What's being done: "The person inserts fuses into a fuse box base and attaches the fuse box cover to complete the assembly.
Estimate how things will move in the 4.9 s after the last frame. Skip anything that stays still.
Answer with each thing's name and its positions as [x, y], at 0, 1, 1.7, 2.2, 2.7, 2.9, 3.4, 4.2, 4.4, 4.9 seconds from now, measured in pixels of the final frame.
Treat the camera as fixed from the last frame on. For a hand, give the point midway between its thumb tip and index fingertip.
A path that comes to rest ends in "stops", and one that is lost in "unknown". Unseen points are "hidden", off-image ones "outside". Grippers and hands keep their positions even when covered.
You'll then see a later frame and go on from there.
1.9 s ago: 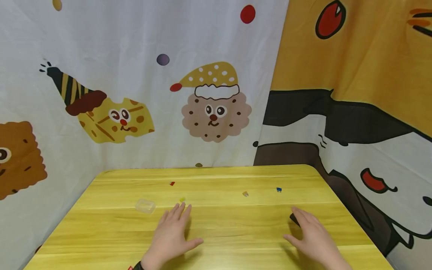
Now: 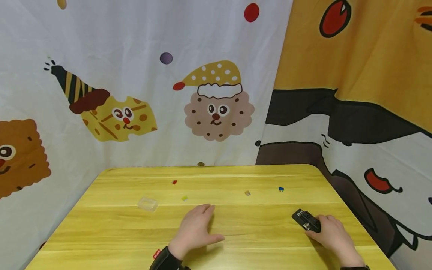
black fuse box base: [307, 222] [303, 220] [272, 213] [255, 212] [239, 219] [235, 219] [229, 221] [226, 223] stops
left hand: [221, 222] [228, 222] [230, 218] [230, 217] [231, 219] [230, 221] [224, 225] [221, 228] stops
right hand: [314, 228] [310, 227] [278, 219] [260, 217] [244, 223] [240, 224] [235, 226] [232, 228] stops

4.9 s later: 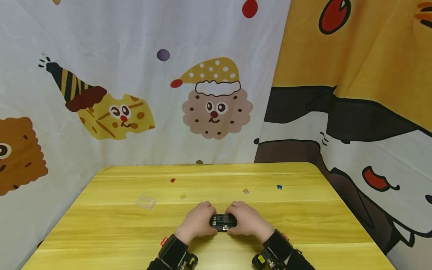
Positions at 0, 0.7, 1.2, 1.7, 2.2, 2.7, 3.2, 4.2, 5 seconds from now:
right hand: [229, 227] [229, 227] [230, 226] [239, 222] [249, 216] [253, 208] [254, 201] [251, 194] [250, 194]

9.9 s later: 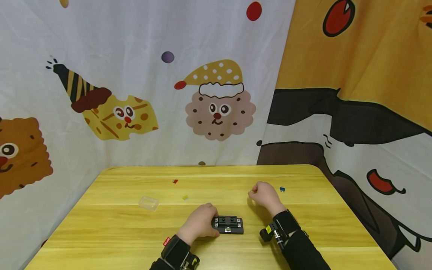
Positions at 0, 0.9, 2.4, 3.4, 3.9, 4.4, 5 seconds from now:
small orange blade fuse: [250, 196] [246, 193] [240, 199] [231, 205] [230, 205] stops
left hand: [220, 229] [219, 229] [221, 218] [227, 206] stops
right hand: [255, 195] [248, 194] [241, 201] [233, 207] stops

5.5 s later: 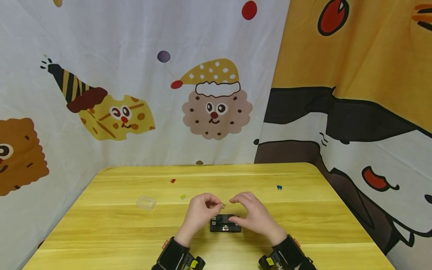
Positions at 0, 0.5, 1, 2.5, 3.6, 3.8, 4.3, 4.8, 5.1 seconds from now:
left hand: [224, 207] [222, 211] [222, 214] stops
right hand: [232, 212] [233, 219] [236, 224] stops

